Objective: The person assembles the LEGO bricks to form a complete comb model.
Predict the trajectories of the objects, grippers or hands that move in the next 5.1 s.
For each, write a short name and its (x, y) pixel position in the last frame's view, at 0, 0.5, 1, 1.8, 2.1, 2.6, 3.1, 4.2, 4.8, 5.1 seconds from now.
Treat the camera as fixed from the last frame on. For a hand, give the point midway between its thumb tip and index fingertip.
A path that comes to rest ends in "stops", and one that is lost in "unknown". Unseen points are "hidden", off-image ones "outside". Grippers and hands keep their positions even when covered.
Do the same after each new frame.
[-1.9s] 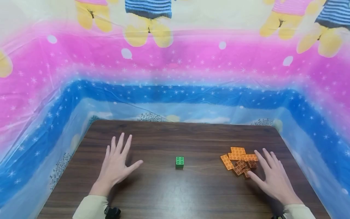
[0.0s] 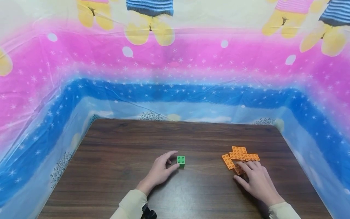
brown square LEGO brick: (239, 170) (239, 170) (238, 171) (234, 165) (229, 162) (216, 158) (207, 157) (187, 157) (184, 158) (183, 158)
right hand: (229, 167) (229, 168) (230, 168) (228, 162) (222, 159) (212, 155) (203, 154) (184, 155) (181, 156) (180, 156)

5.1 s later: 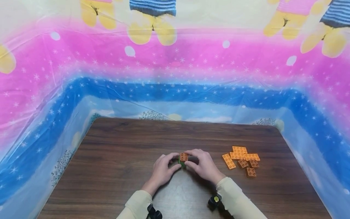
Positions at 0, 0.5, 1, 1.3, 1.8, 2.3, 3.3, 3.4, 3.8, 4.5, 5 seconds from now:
right hand: (181, 155) (180, 155) (180, 155) (180, 154) (180, 155) (180, 154) (180, 154) (180, 154) (186, 153) (209, 157) (217, 158)

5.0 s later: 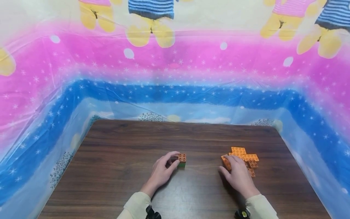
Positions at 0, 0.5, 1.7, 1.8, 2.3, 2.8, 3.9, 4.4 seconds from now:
long orange LEGO brick: (227, 162) (227, 162) (227, 162) (226, 162) (225, 163) (224, 162) (212, 158) (205, 156)
right hand: (216, 159) (220, 160) (222, 162) (222, 163) (221, 163) (219, 160) (208, 156) (201, 155)

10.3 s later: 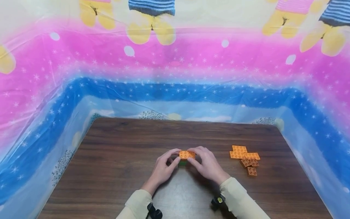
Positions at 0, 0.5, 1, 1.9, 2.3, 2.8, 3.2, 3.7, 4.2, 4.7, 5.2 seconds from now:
brown square LEGO brick: (252, 172) (252, 172) (252, 172) (252, 172) (252, 172) (251, 172) (251, 172) (248, 172) (244, 169) (234, 164) (224, 160)
right hand: (184, 153) (193, 152) (208, 155) (238, 164) (241, 165) (244, 166) (243, 169) (240, 168) (236, 164) (226, 159) (217, 157)

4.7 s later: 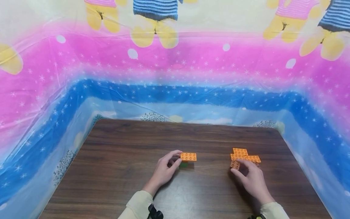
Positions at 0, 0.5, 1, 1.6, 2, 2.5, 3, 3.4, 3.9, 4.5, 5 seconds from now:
brown square LEGO brick: (235, 165) (225, 162) (215, 158) (204, 153) (199, 153) (191, 153) (188, 154) stops
right hand: (227, 162) (218, 159) (209, 155) (198, 152) (193, 151) (185, 151) (182, 152) stops

